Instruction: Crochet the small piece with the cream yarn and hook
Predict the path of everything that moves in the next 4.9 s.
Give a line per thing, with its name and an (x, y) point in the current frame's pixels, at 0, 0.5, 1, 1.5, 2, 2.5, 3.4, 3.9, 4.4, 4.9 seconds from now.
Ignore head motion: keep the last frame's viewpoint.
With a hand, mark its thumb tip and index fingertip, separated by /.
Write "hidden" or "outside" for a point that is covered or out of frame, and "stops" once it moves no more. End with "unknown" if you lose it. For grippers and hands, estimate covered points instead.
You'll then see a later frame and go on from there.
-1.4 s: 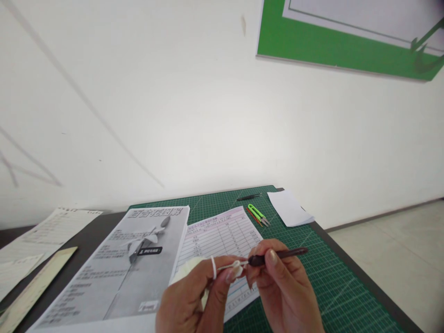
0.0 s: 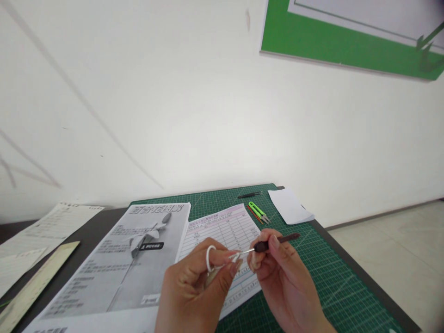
dark-handled crochet hook: (267, 244) (266, 244) (270, 246) (272, 248) (272, 249) (268, 250) (261, 248) (256, 251) (257, 255) (263, 243)
small cream crochet piece: (223, 265) (217, 268) (213, 278) (214, 280) (214, 282) (216, 280) (219, 276) (218, 268) (245, 276) (257, 278)
left hand: (242, 259)/(244, 276) (232, 262)/(237, 256) (225, 265)/(237, 242) (225, 266)/(234, 238) (225, 266)/(236, 242) (225, 268)/(240, 246) (239, 258)/(199, 212) (234, 252)/(194, 209) (240, 258)/(210, 216) (203, 230)/(205, 213)
right hand: (270, 237)/(261, 239) (271, 233)/(263, 242) (275, 236)/(266, 243) (275, 239)/(267, 245) (277, 240)/(269, 245) (271, 242)/(262, 249) (264, 242)/(258, 241) (256, 251)/(251, 244) (240, 262)/(240, 249) (250, 245)/(255, 233)

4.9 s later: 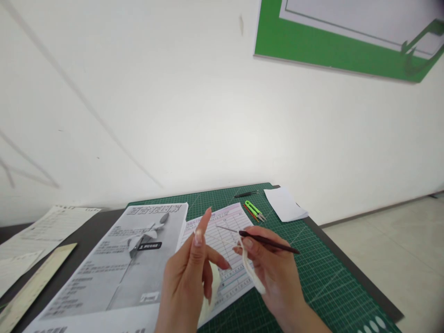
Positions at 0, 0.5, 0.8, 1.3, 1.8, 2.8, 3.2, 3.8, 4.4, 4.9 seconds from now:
dark-handled crochet hook: (258, 239) (272, 235) (274, 229) (245, 244) (236, 257) (256, 245) (258, 249) (249, 241) (247, 235) (255, 235)
small cream crochet piece: (253, 272) (267, 271) (276, 293) (239, 301) (219, 320) (223, 249) (219, 290) (251, 272) (243, 264) (232, 273)
left hand: (201, 228)/(203, 213) (176, 216)/(172, 229) (167, 220)/(171, 213) (200, 225)/(216, 226) (169, 228)/(170, 218) (216, 243)/(210, 219) (193, 229)/(188, 243) (198, 225)/(185, 255) (187, 227)/(173, 261) (175, 217)/(158, 246)
right hand: (245, 241)/(251, 230) (257, 241)/(265, 230) (260, 245)/(266, 233) (230, 263)/(235, 248) (220, 279)/(228, 263) (231, 248)/(239, 244) (231, 256)/(238, 250) (233, 264)/(240, 249) (226, 251)/(233, 240) (230, 249)/(239, 242)

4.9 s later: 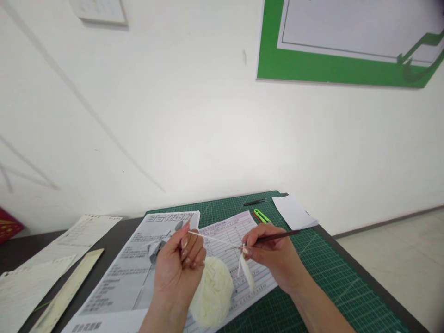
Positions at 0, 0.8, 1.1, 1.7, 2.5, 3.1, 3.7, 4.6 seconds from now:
dark-handled crochet hook: (266, 239) (267, 244) (269, 246) (273, 242) (268, 249) (268, 250) (269, 250) (263, 258)
small cream crochet piece: (247, 272) (246, 275) (248, 275) (252, 261) (255, 279) (254, 280) (245, 272) (233, 245)
left hand: (195, 222)/(182, 248) (242, 248)/(243, 249) (250, 261)/(241, 265) (245, 275)/(229, 279) (208, 220)/(219, 223) (178, 224)/(187, 224) (213, 221)/(203, 275) (242, 242)/(233, 218)
right hand: (244, 251)/(252, 245) (245, 257)/(249, 252) (245, 256)/(248, 254) (249, 246)/(251, 243) (245, 267)/(251, 260) (244, 266)/(249, 260) (243, 257)/(248, 256) (246, 249)/(240, 244)

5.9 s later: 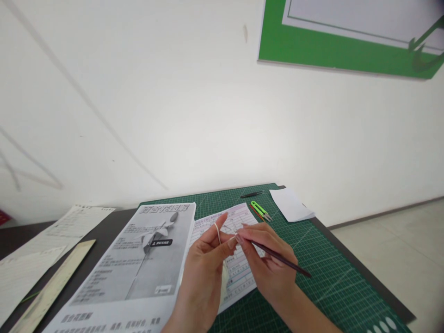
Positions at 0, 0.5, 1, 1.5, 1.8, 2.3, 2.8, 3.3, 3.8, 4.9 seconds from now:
dark-handled crochet hook: (266, 250) (272, 239) (255, 230) (251, 226) (257, 225) (256, 224) (263, 264) (256, 228) (264, 230) (261, 235)
small cream crochet piece: (233, 241) (233, 238) (234, 240) (237, 245) (239, 248) (237, 244) (233, 239) (236, 256) (241, 265) (236, 245)
left hand: (236, 237)/(227, 215) (235, 234)/(222, 209) (235, 235)/(226, 211) (239, 241)/(231, 214) (243, 243)/(233, 218) (239, 239)/(228, 213) (233, 232)/(225, 211) (239, 251)/(238, 226) (246, 263)/(241, 268) (243, 239)/(226, 215)
right hand: (244, 242)/(239, 237) (256, 236)/(253, 231) (252, 229)/(250, 225) (253, 220)/(247, 225) (258, 215)/(256, 225) (256, 220)/(252, 224) (249, 257)/(241, 250) (257, 222)/(252, 231) (267, 220)/(262, 233) (238, 241)/(246, 233)

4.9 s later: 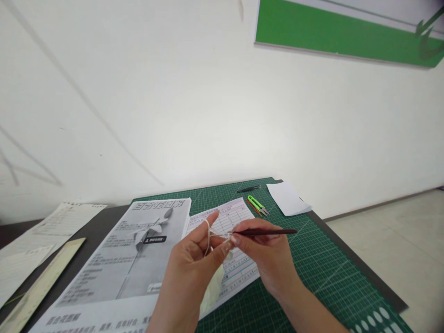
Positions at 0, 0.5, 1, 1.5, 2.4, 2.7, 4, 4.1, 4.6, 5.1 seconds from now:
dark-handled crochet hook: (255, 232) (262, 238) (264, 238) (251, 230) (263, 229) (267, 229) (278, 280) (272, 285) (262, 256) (247, 277)
small cream crochet piece: (229, 243) (226, 245) (230, 243) (235, 252) (237, 267) (237, 269) (226, 255) (223, 250) (222, 241) (217, 242)
left hand: (236, 237)/(220, 211) (237, 250)/(226, 209) (235, 239)/(222, 206) (239, 250)/(227, 211) (243, 265)/(236, 220) (246, 265)/(234, 219) (233, 246)/(219, 216) (233, 242)/(216, 215) (226, 238)/(205, 205) (221, 234)/(186, 202)
right hand: (231, 239)/(240, 231) (233, 243)/(240, 234) (237, 242)/(245, 235) (256, 215)/(245, 229) (270, 214)/(259, 236) (273, 214)/(258, 237) (253, 282)/(237, 275) (241, 283)/(229, 274) (246, 257)/(237, 251) (236, 278)/(225, 267)

